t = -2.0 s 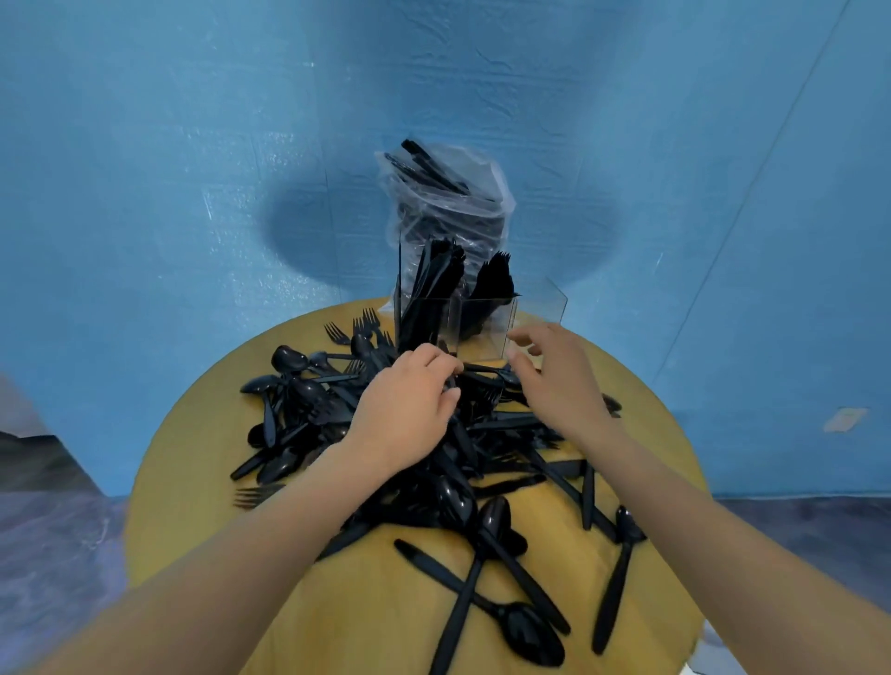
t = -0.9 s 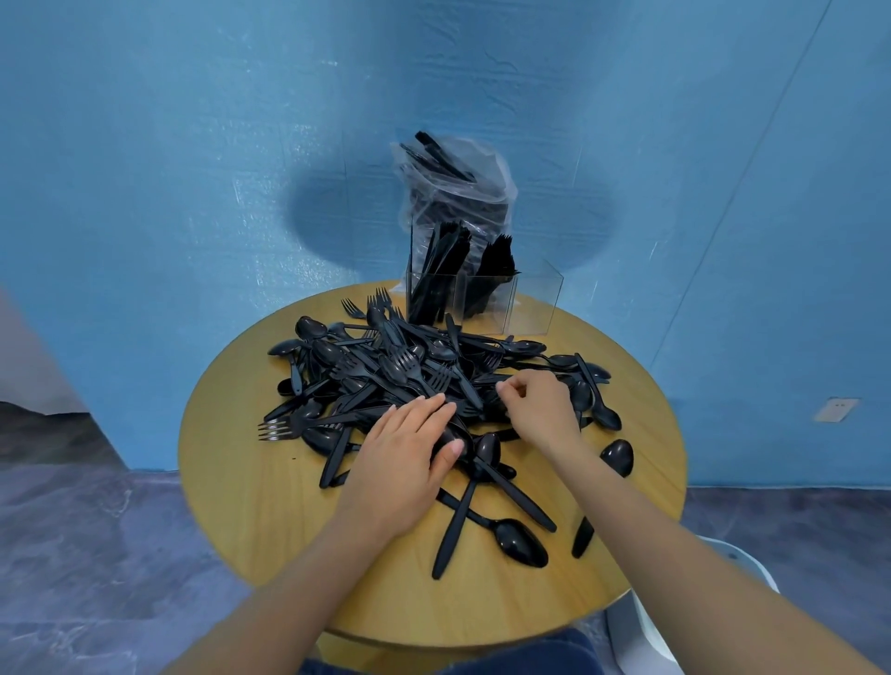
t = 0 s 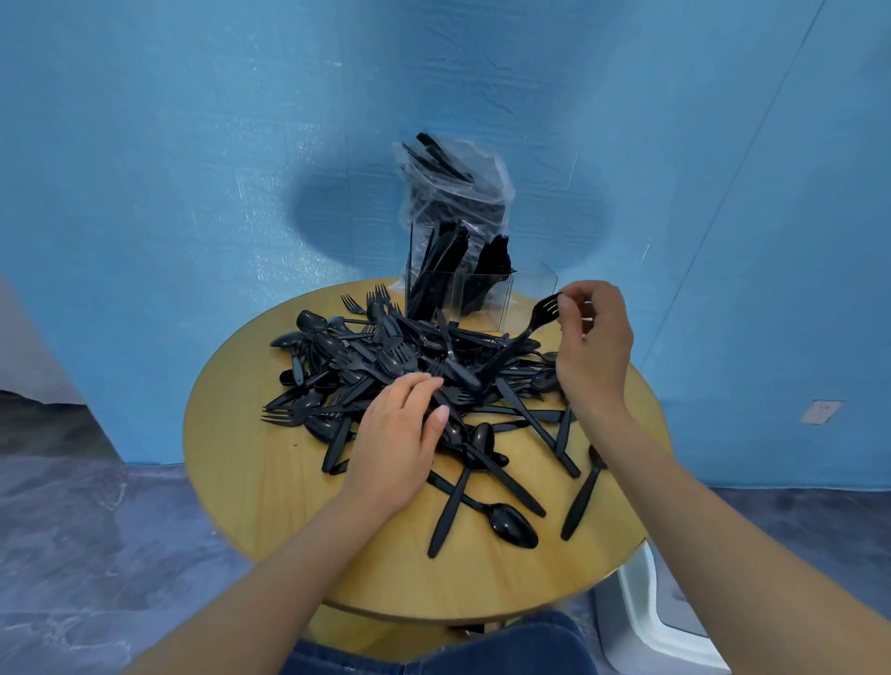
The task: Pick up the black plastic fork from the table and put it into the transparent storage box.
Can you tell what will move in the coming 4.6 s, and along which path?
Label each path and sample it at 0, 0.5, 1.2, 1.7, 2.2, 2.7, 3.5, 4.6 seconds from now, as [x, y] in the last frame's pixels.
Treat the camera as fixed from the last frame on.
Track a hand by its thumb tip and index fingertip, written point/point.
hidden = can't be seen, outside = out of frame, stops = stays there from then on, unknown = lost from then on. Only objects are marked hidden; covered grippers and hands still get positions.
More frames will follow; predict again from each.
black plastic fork: [518, 340] [436, 357] [414, 362] [454, 323] [453, 327] [481, 336] hidden hidden
black plastic fork: hidden hidden hidden [508, 361] [496, 359] [486, 333] hidden hidden
bunch of black plastic forks: hidden hidden hidden hidden hidden hidden [387, 356] [412, 354]
left hand: [444, 402]/[442, 370] [431, 359]/[450, 375] [404, 364]/[423, 375] [453, 319]/[456, 330] [447, 324]/[456, 341] [480, 320]/[506, 339] [378, 356]/[403, 361] [411, 359]/[433, 367]
right hand: [566, 298]/[560, 296] [489, 334]/[487, 336] [518, 343]/[510, 342] [540, 340]/[532, 344] [539, 319]/[539, 317] [508, 291]/[507, 282] [444, 360]/[446, 359] [439, 318]/[444, 291]

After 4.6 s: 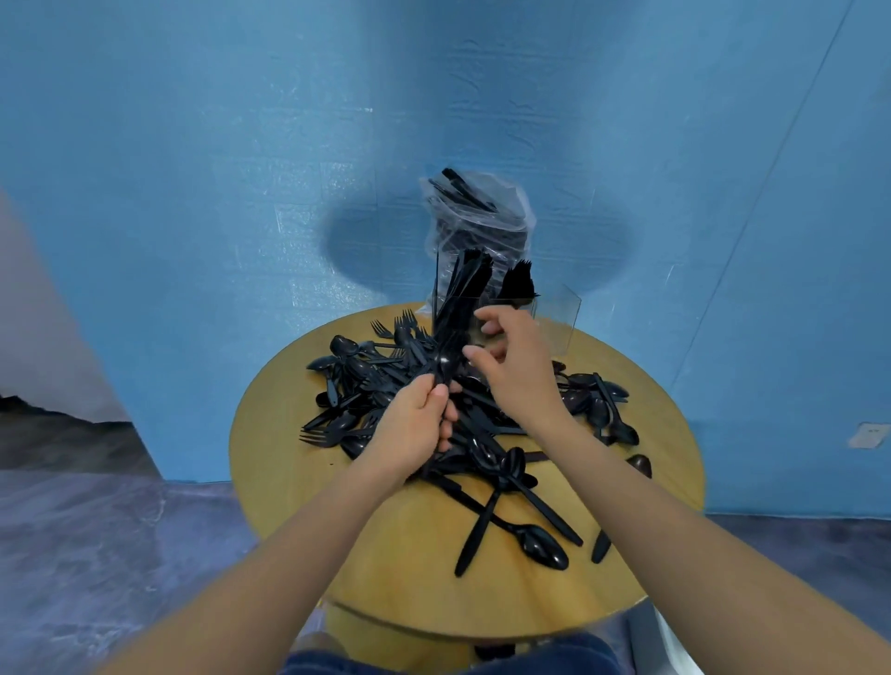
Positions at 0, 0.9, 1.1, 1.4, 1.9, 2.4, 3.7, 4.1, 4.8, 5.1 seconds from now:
bunch of black plastic forks: [441, 377] [392, 427] [381, 424] [398, 429] [387, 426] [387, 429] [379, 425] [376, 427] [403, 392] [408, 371]
black plastic fork: hidden hidden hidden hidden [466, 453] [471, 449] [391, 422] hidden hidden hidden
black plastic knife: hidden hidden hidden hidden hidden hidden hidden [450, 423] [476, 333] [461, 362]
black plastic spoon: [505, 526] [487, 510] [504, 493] stops
black plastic spoon: [490, 508] [494, 503] [515, 476] hidden hidden hidden hidden hidden [521, 457] [521, 457]
black plastic spoon: [526, 493] [515, 482] [526, 453] [568, 469] stops
left hand: [440, 382]/[461, 389] [388, 430]/[403, 447] [381, 430]/[393, 462] [397, 435]/[405, 466] [388, 431]/[398, 463] [389, 431]/[397, 463] [378, 427]/[397, 453] [380, 428]/[396, 452] [403, 395]/[426, 396] [408, 370]/[430, 372]
right hand: [467, 343]/[471, 317] [473, 475]/[480, 438] [500, 442]/[498, 420] [454, 449]/[437, 428] [467, 429]/[456, 426] [464, 447]/[454, 417] [446, 436]/[433, 422] [454, 423]/[446, 419] [473, 359]/[470, 357] [493, 371]/[472, 366]

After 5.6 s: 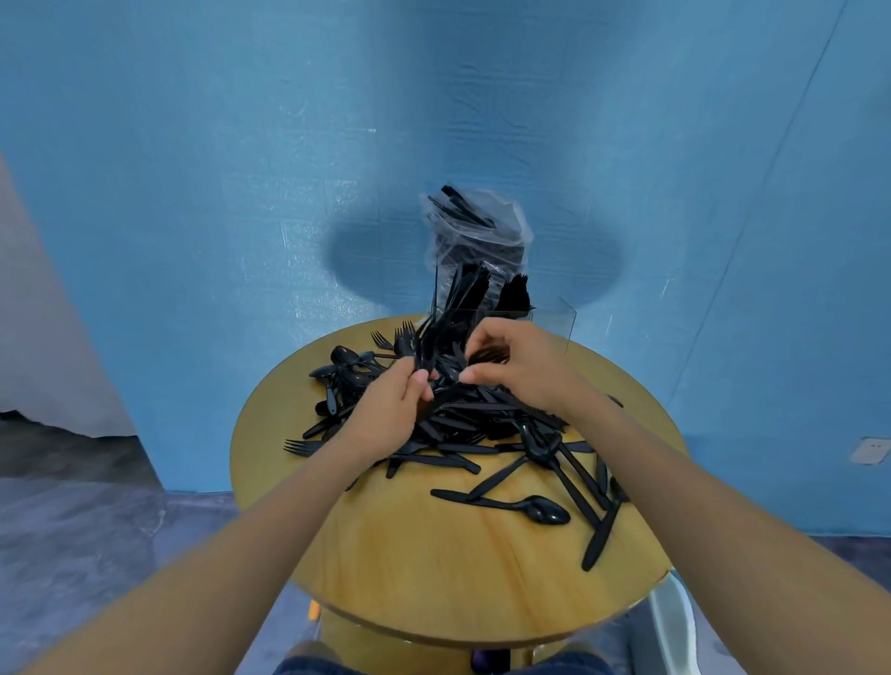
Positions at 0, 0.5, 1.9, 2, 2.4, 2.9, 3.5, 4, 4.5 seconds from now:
bunch of black plastic forks: [416, 365] [450, 369] [477, 364] [475, 359] [494, 356] [509, 332] [521, 279] [502, 306] [504, 311]
left hand: [420, 366]/[431, 385] [452, 372]/[460, 394] [472, 363]/[491, 378] [469, 357]/[485, 370] [494, 345]/[519, 359] [514, 318]/[528, 340] [486, 329]/[493, 297] [481, 332]/[496, 298] [461, 372]/[466, 350]
right hand: [457, 372]/[467, 357] [475, 341]/[484, 332] [516, 327]/[522, 330] [524, 321]/[528, 328] [511, 317]/[524, 316] [522, 301]/[520, 300] [552, 250]/[549, 254] [507, 281]/[506, 275] [505, 342]/[500, 326]

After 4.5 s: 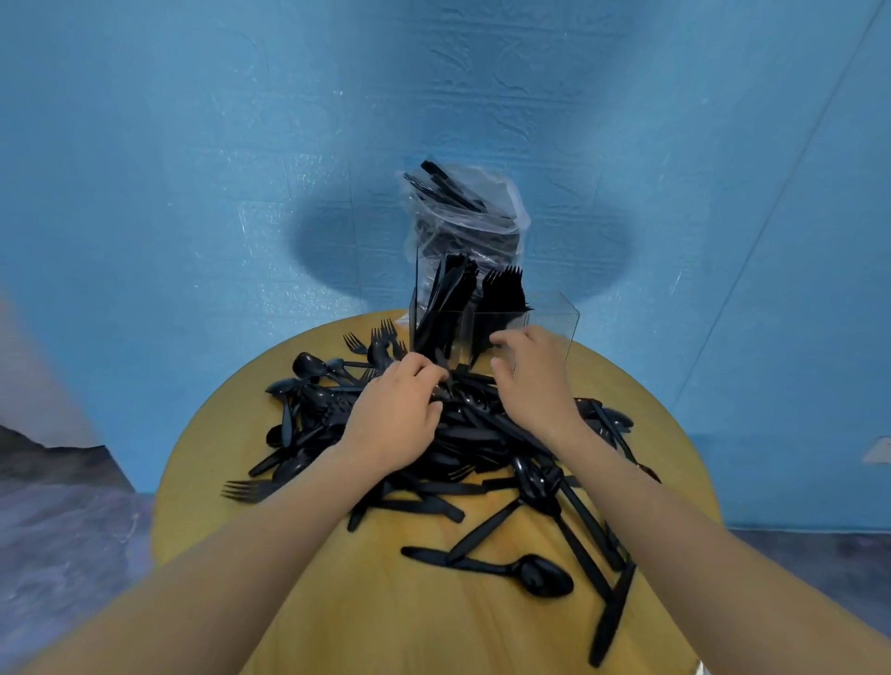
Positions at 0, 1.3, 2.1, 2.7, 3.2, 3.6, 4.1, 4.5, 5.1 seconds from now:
black plastic fork: hidden [457, 450] [479, 446] [478, 442] [437, 421] [411, 408] [336, 441] hidden hidden
black plastic fork: hidden [276, 490] [277, 478] [291, 465] [424, 451] [384, 429] [324, 444] hidden hidden
bunch of black plastic forks: hidden hidden hidden hidden hidden hidden hidden [216, 475] [248, 459]
black plastic fork: hidden hidden hidden hidden hidden hidden hidden [288, 471] [310, 444]
left hand: [442, 392]/[449, 363] [374, 481]/[377, 449] [361, 481]/[378, 455] [378, 479]/[367, 471] [389, 372]/[391, 377] [353, 339]/[362, 344] [313, 367]/[312, 359] [217, 456]/[240, 460] [242, 442]/[258, 429]
right hand: [495, 355]/[490, 333] [486, 420]/[482, 414] [534, 388]/[524, 394] [515, 398]/[512, 397] [427, 357]/[413, 346] [386, 331]/[384, 325] [340, 365]/[343, 374] [291, 436]/[292, 424] [304, 439]/[304, 421]

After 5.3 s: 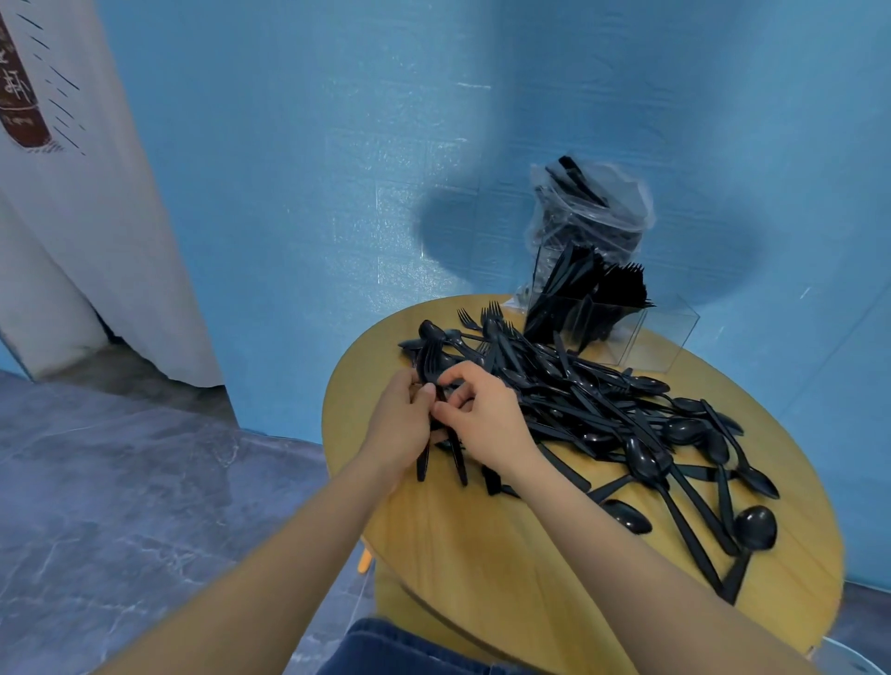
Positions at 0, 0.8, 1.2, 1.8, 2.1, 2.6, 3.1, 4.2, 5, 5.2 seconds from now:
bunch of black plastic forks: [426, 404] [398, 389] [397, 386] [397, 385] [396, 385] [433, 348] [472, 347] [521, 334] [647, 292] [661, 281]
pair of black plastic forks: hidden [475, 394] [482, 396] [475, 392] [482, 381] [493, 363] [505, 364] hidden hidden hidden
left hand: [427, 380]/[437, 373] [403, 383]/[418, 387] [402, 384]/[417, 393] [404, 384]/[417, 388] [404, 384]/[416, 386] [438, 343]/[453, 345] [480, 343]/[494, 333] [519, 324]/[547, 322] [594, 309]/[598, 286] [592, 323]/[604, 285]
right hand: [433, 400]/[434, 382] [483, 403]/[480, 375] [492, 395]/[486, 373] [482, 394]/[458, 375] [484, 375]/[479, 360] [486, 344]/[495, 341] [497, 357]/[506, 384] [540, 298]/[563, 291] [684, 258]/[682, 272] [703, 249]/[695, 259]

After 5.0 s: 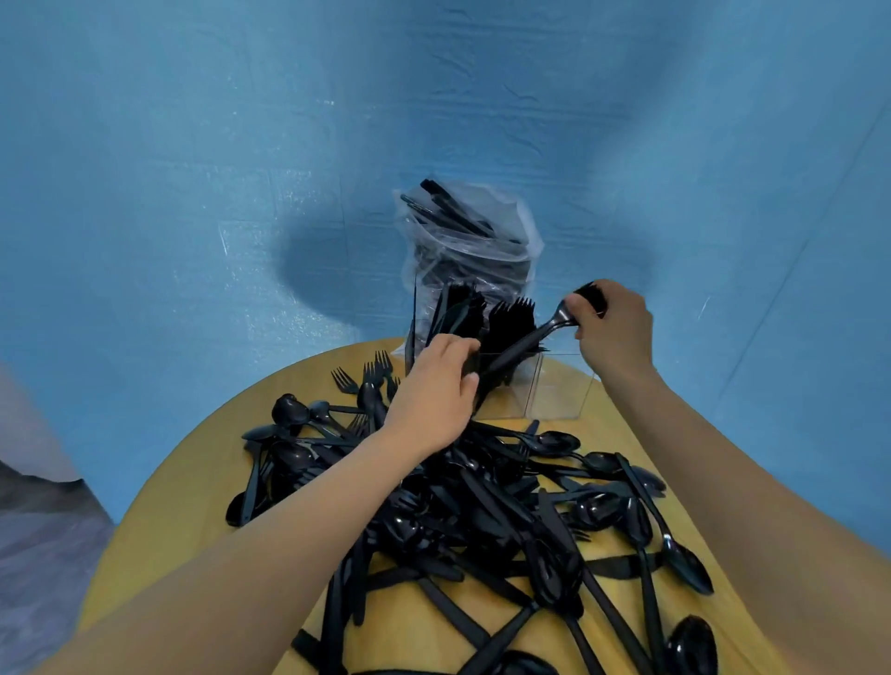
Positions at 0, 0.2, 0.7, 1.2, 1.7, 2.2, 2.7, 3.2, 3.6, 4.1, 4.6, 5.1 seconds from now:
bunch of black plastic forks: [536, 335] [549, 321] [526, 320] [504, 344] stops
black plastic fork: hidden hidden hidden hidden [509, 477] [519, 466] [523, 464] [516, 467] [535, 466] [522, 470] [562, 435] [554, 452]
left hand: [475, 367]/[479, 335] [477, 381]/[487, 332] [468, 383]/[489, 337] [484, 411]/[494, 367] [482, 470]/[490, 440] [484, 462]/[488, 431] [484, 466]/[488, 436] [484, 471]/[488, 440] [486, 467]/[489, 437] [485, 472]/[489, 440] [570, 429]/[561, 448] [565, 453]/[551, 469]
right hand: [571, 292]/[571, 309] [590, 280]/[583, 292] [552, 282]/[545, 278] [541, 384]/[529, 368] [525, 450]/[518, 443] [532, 439]/[533, 437] [539, 438]/[541, 434] [530, 455]/[534, 453] [566, 433]/[564, 434] [532, 460]/[542, 455] [570, 391]/[573, 386] [636, 534]/[635, 505]

